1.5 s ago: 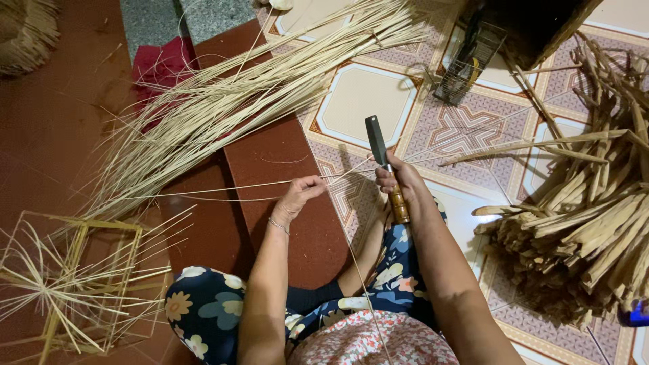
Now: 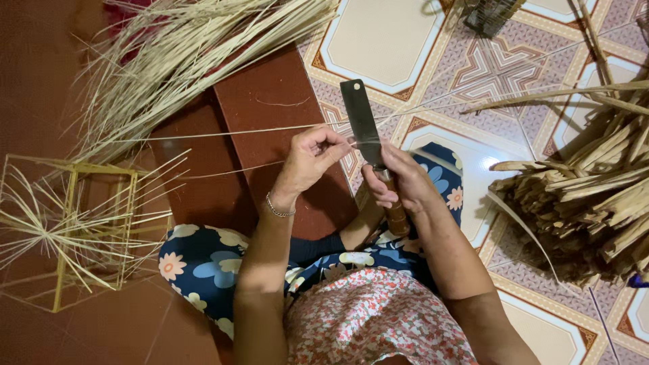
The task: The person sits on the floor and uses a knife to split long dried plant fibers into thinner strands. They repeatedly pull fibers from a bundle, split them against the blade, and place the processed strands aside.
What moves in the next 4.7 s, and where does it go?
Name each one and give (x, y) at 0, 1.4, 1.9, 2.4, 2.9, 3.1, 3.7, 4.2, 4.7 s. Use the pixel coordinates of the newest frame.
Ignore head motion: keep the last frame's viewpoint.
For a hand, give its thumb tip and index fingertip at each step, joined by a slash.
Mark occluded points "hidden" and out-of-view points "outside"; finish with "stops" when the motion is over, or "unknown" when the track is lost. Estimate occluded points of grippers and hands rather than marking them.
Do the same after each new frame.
wooden-handled knife: (374, 157) (372, 162) (368, 164) (354, 188) (347, 174) (346, 176) (362, 157) (349, 187) (286, 339)
long thin pale fiber strand: (357, 143) (353, 148) (351, 149) (372, 157) (366, 124) (366, 124) (357, 129) (332, 173) (314, 326)
left hand: (348, 148)/(346, 146) (344, 153)/(344, 155) (343, 153)/(342, 155) (369, 147)/(372, 121) (364, 131)/(359, 134) (364, 132)/(357, 135) (350, 119)/(335, 83) (319, 171)/(317, 174) (311, 306)/(308, 289)
right hand: (386, 147)/(359, 146) (385, 152)/(352, 150) (380, 153)/(351, 152) (348, 163)/(340, 171) (350, 159)/(334, 148) (347, 159)/(332, 160) (370, 144)/(353, 143) (364, 186)/(345, 185) (356, 346)/(325, 321)

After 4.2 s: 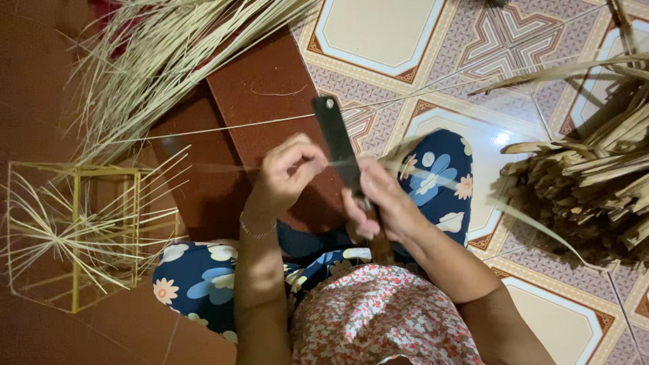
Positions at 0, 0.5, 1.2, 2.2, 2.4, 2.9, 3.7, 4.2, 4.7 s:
wooden-handled knife: (351, 177) (289, 342) (404, 240) (402, 128) (402, 120) (406, 115) (358, 179) (392, 120) (392, 29)
long thin pale fiber strand: (333, 163) (317, 328) (355, 249) (356, 157) (335, 166) (260, 183) (238, 94) (216, 126) (174, 110)
left hand: (320, 162)/(318, 164) (313, 307)/(309, 289) (351, 239)/(348, 226) (351, 149)/(360, 138) (337, 162)/(346, 161) (238, 155)/(252, 165) (222, 101)/(224, 94) (157, 134)/(161, 130) (145, 126)/(147, 121)
right hand: (366, 175)/(347, 175) (362, 346)/(329, 321) (425, 243)/(387, 253) (413, 107)/(396, 118) (413, 102)/(402, 108) (416, 99)/(403, 116) (359, 161)/(350, 174) (401, 101)/(374, 101) outside

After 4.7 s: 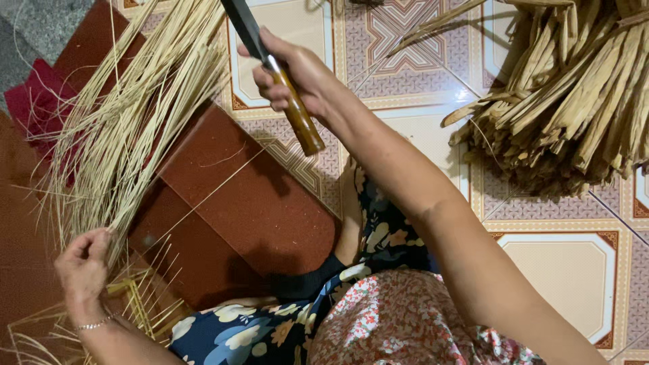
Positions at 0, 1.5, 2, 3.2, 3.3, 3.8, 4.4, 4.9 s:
wooden-handled knife: (272, 66) (317, 115) (350, 144) (358, 208) (352, 214) (375, 230) (377, 242) (377, 245)
long pale fiber strand: (243, 167) (243, 167) (259, 143) (247, 275) (255, 272) (213, 297) (217, 312) (218, 310)
left hand: (104, 235)/(105, 228) (285, 150)/(281, 140) (249, 148)/(244, 150) (315, 199)/(313, 175) (331, 200)/(330, 176) (341, 217)/(339, 211) (345, 234)/(341, 232) (348, 239)/(346, 236)
right hand: (260, 27)/(234, 51) (313, 95)/(298, 107) (354, 126)/(330, 130) (366, 203)/(341, 195) (353, 205)/(340, 212) (389, 223)/(352, 209) (391, 242)/(351, 223) (394, 245)/(355, 229)

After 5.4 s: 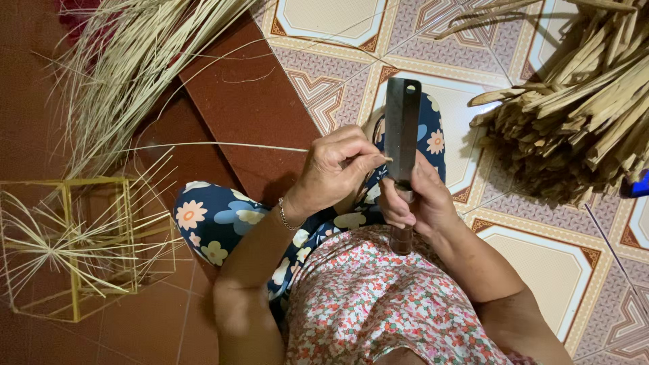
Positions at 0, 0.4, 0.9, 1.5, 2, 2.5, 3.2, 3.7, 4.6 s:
wooden-handled knife: (402, 170) (423, 165) (406, 172) (417, 163) (390, 166) (367, 116) (408, 125) (461, 99) (370, 122)
long pale fiber strand: (269, 146) (270, 153) (273, 165) (272, 164) (282, 167) (293, 162) (268, 162) (339, 107) (355, 97)
left hand: (384, 159)/(378, 157) (369, 159)/(367, 158) (375, 167)/(374, 166) (367, 158)/(364, 161) (368, 163)/(367, 165) (427, 175)/(418, 140) (372, 105)/(371, 107) (195, 70)/(216, 71) (329, 54)/(342, 45)
right hand: (421, 164)/(388, 158) (443, 168)/(379, 152) (425, 176)/(373, 162) (435, 160)/(379, 153) (407, 166)/(391, 169) (402, 158)/(388, 187) (420, 114)/(398, 118) (477, 80)/(444, 90) (376, 101)/(357, 109)

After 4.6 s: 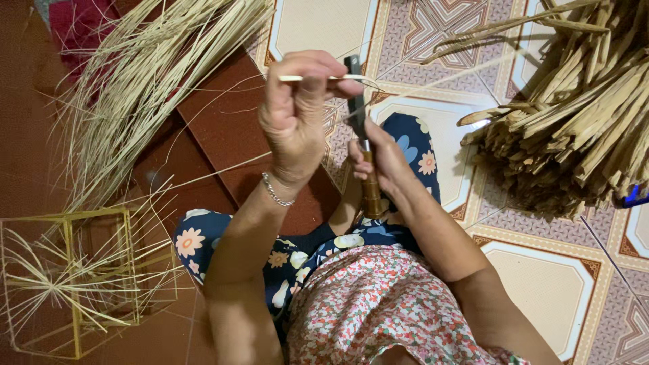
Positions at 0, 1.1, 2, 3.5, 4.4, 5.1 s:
wooden-handled knife: (362, 137) (426, 103) (378, 121) (356, 117) (373, 109) (364, 111)
long pale fiber strand: (345, 114) (354, 99) (353, 75) (331, 87) (350, 92) (363, 81)
left hand: (318, 77)/(328, 68) (280, 77)/(290, 78) (267, 59)/(278, 54) (340, 84)/(346, 82) (344, 97)/(349, 99) (357, 89)/(341, 70)
right hand: (366, 118)/(349, 126) (432, 81)/(421, 89) (381, 102)/(358, 107) (355, 99)/(341, 102) (380, 87)/(347, 97) (364, 92)/(352, 100)

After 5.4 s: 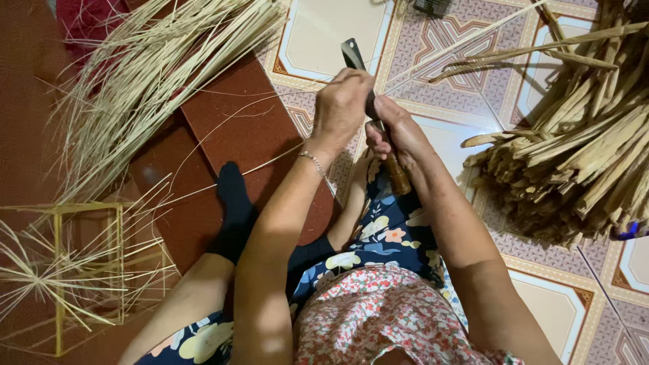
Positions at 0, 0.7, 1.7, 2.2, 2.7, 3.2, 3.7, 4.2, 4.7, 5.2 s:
wooden-handled knife: (375, 118) (422, 105) (335, 130) (332, 132) (375, 112) (372, 109) (319, 130) (329, 122) (353, 118) (359, 118)
long pale fiber strand: (377, 93) (323, 104) (312, 92) (321, 111) (310, 103) (291, 100) (290, 90) (290, 110) (171, 108) (74, 117)
left hand: (368, 76)/(371, 82) (207, 85)/(223, 85) (165, 49)/(191, 50) (323, 95)/(321, 100) (241, 71)/(255, 78) (195, 74)/(213, 77) (255, 71)/(242, 53) (275, 93)/(280, 94) (171, 100)/(179, 93) (39, 103)/(58, 97)
right hand: (378, 99)/(364, 104) (428, 78)/(406, 85) (335, 112)/(328, 123) (332, 113)/(325, 126) (383, 94)/(364, 101) (386, 95)/(354, 90) (317, 113)/(308, 120) (329, 103)/(315, 112) (359, 100)/(342, 106) (362, 99)/(357, 108)

